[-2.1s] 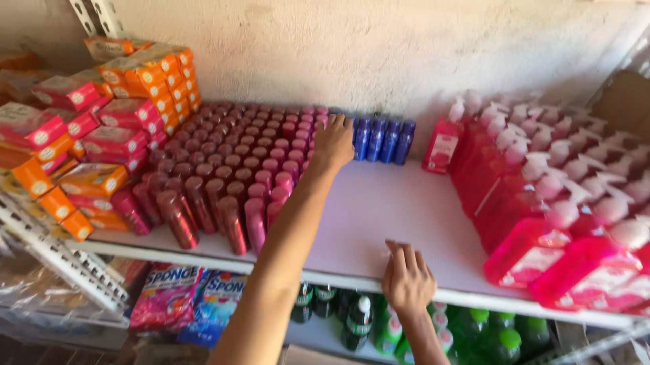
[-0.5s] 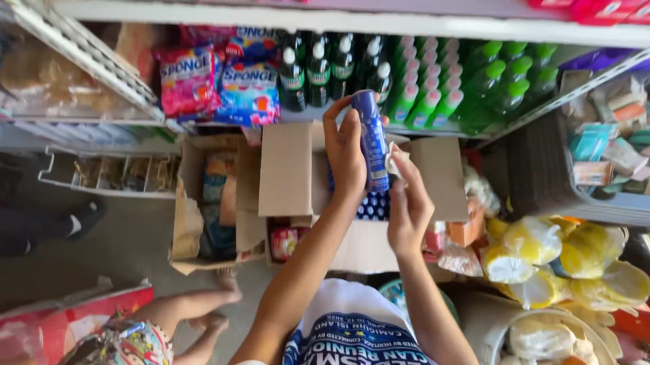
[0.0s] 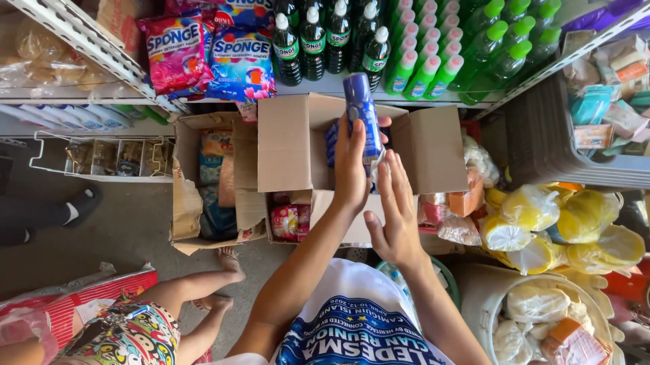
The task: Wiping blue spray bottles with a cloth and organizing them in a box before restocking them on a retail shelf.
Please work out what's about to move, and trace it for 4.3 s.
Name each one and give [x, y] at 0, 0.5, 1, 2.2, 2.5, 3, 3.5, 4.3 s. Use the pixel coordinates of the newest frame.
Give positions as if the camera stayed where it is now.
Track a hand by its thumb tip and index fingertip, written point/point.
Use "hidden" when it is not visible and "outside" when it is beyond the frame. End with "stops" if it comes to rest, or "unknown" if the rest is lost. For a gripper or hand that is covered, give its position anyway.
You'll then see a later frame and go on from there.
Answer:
blue spray bottle: [364, 120] [374, 123] [381, 134] [379, 132] [386, 128] [381, 124] [387, 141] [379, 130]
small white cloth: [380, 159] hidden hidden hidden hidden hidden [416, 141] hidden
left hand: [358, 122]/[362, 103] [366, 132]/[366, 109] [369, 138]/[377, 112] [372, 134]/[380, 110] [377, 123]/[393, 97] [386, 132]/[383, 101] [380, 140]/[378, 114] [372, 131]/[376, 106]
right hand: [366, 213]/[379, 166] [348, 239]/[372, 179] [349, 243]/[368, 185] [361, 203]/[385, 142] [365, 205]/[394, 139] [380, 183]/[388, 125] [429, 145]/[433, 118] [355, 208]/[380, 140]

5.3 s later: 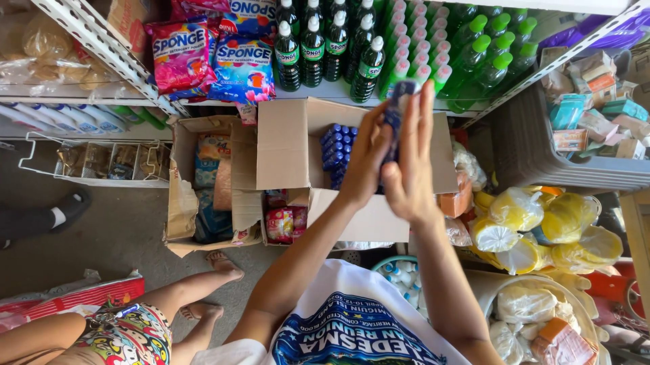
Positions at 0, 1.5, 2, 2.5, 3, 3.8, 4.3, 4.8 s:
blue spray bottle: [394, 127] [397, 140] [378, 125] [365, 116] [368, 104] [398, 137] [389, 123] [375, 105]
left hand: [391, 127]/[395, 101] [403, 153]/[404, 124] [365, 124]/[369, 105] [366, 122]/[352, 99] [353, 112]/[353, 85] [390, 142]/[397, 113] [379, 132]/[381, 101] [360, 114]/[366, 87]
right hand: [385, 169]/[409, 98] [397, 172]/[420, 105] [365, 196]/[384, 132] [356, 207]/[369, 142] [343, 215]/[361, 151] [402, 151]/[427, 81] [368, 178]/[398, 107] [344, 209]/[367, 141]

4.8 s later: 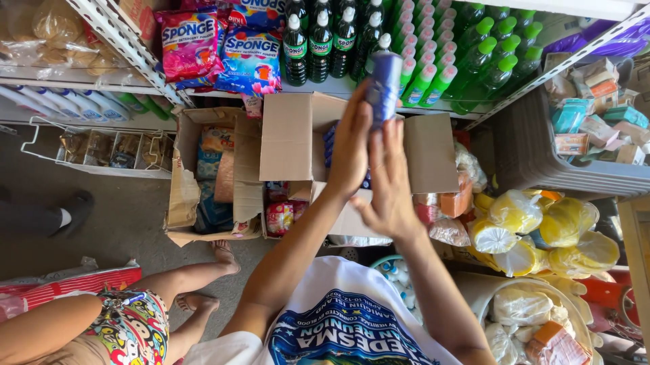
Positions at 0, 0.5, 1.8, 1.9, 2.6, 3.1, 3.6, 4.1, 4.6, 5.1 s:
blue spray bottle: [382, 101] [376, 106] [400, 125] [415, 139] [396, 116] [404, 124] [412, 140] [432, 132] [469, 141] [408, 125]
left hand: [367, 110]/[373, 84] [379, 116]/[368, 87] [398, 129]/[399, 100] [412, 144]/[414, 109] [392, 121]/[393, 93] [404, 132]/[413, 115] [402, 142]/[412, 115] [427, 137]/[428, 109] [462, 138]/[476, 123] [414, 132]/[402, 109]
right hand: [348, 204]/[373, 136] [353, 217]/[376, 153] [385, 179]/[411, 109] [421, 151]/[450, 76] [380, 174]/[405, 101] [401, 174]/[428, 91] [420, 153]/[445, 82] [418, 179]/[455, 108] [435, 195]/[477, 139] [382, 210]/[404, 154]

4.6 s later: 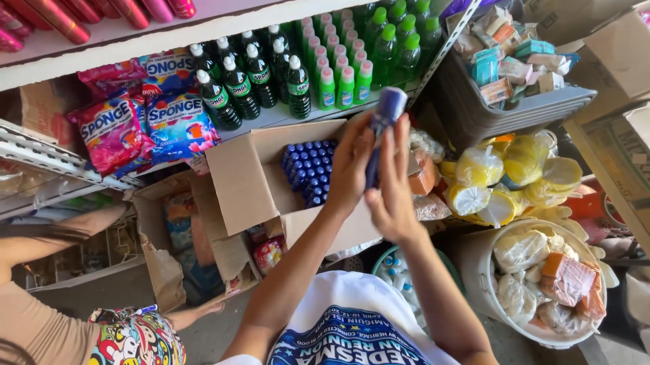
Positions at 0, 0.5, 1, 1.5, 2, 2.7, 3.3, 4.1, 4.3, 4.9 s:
blue spray bottle: [380, 135] [322, 139] [299, 155] [322, 175] [310, 175] [313, 160] [324, 161] [288, 157] [273, 144] [299, 158]
small white cloth: hidden hidden hidden [305, 146] [309, 145] [308, 140] [354, 156] [324, 149] [307, 167] [332, 172]
left hand: [374, 134]/[384, 114] [330, 142]/[315, 124] [289, 155]/[301, 136] [336, 189]/[332, 160] [325, 187]/[304, 161] [323, 170]/[302, 149] [328, 168]/[316, 149] [291, 150]/[290, 144] [284, 147]/[273, 138] [323, 163]/[296, 150]
right hand: [366, 195]/[384, 131] [326, 226]/[328, 166] [307, 236]/[313, 170] [321, 142]/[293, 126] [308, 169]/[304, 134] [309, 167]/[315, 141] [322, 161]/[346, 136] [326, 161]/[319, 159] [304, 185]/[314, 144] [327, 176]/[320, 168]

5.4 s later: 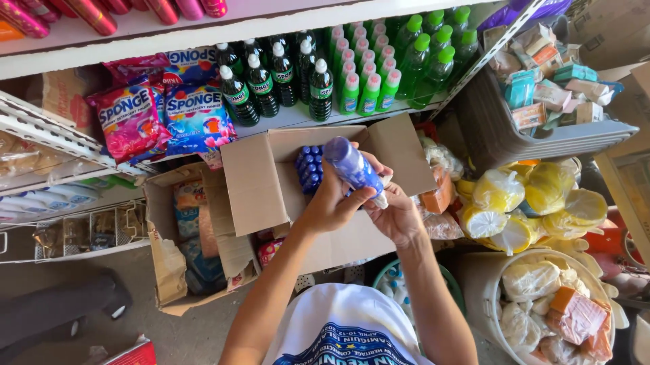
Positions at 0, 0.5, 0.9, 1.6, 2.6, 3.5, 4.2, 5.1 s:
blue spray bottle: [355, 170] [340, 167] [333, 164] [311, 185] hidden hidden hidden hidden
small white cloth: [379, 198] [364, 199] [360, 183] [361, 187] [348, 175] [338, 168] [327, 151] [353, 11]
left hand: [375, 194]/[354, 143] [356, 187]/[338, 143] [348, 177]/[329, 143] [311, 193]/[310, 181] [327, 182]/[327, 176] [333, 173]/[331, 165] [321, 154]/[324, 141] [312, 41]/[307, 21]
right hand: [380, 189]/[372, 185] [363, 186]/[349, 186] [360, 184]/[355, 179] [364, 183]/[362, 183] [350, 173]/[351, 161] [367, 150]/[365, 141] [405, 131]/[408, 111] [349, 16]/[353, 3]

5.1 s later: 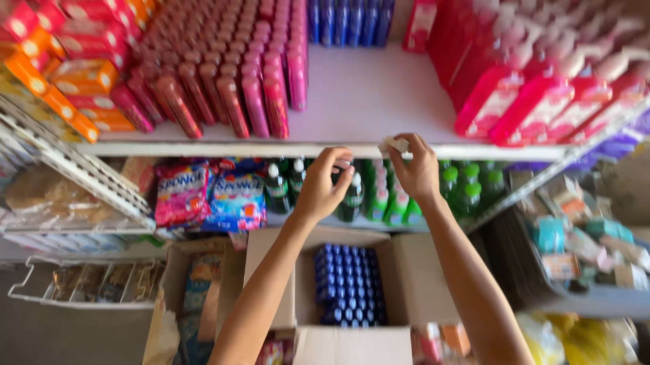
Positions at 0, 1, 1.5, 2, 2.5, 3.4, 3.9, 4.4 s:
small white cloth: [393, 146] [411, 119] [417, 117] [348, 270] [351, 331] [332, 326] [349, 308] [363, 297]
blue spray bottle: [384, 22] [390, 20] [419, 24] [339, 246] [335, 317] [328, 327] [342, 335] [353, 337]
left hand: [353, 170]/[352, 153] [385, 9]/outside [412, 15]/outside [313, 218]/[323, 209] [324, 279]/[328, 254] [317, 284]/[323, 254] [335, 297]/[339, 271] [348, 296]/[355, 269]
right hand: [389, 149]/[395, 140] [414, 123]/[414, 111] [415, 124]/[419, 110] [359, 296]/[345, 274] [349, 337]/[339, 329] [340, 325]/[330, 330] [348, 313]/[349, 314] [361, 302]/[364, 312]

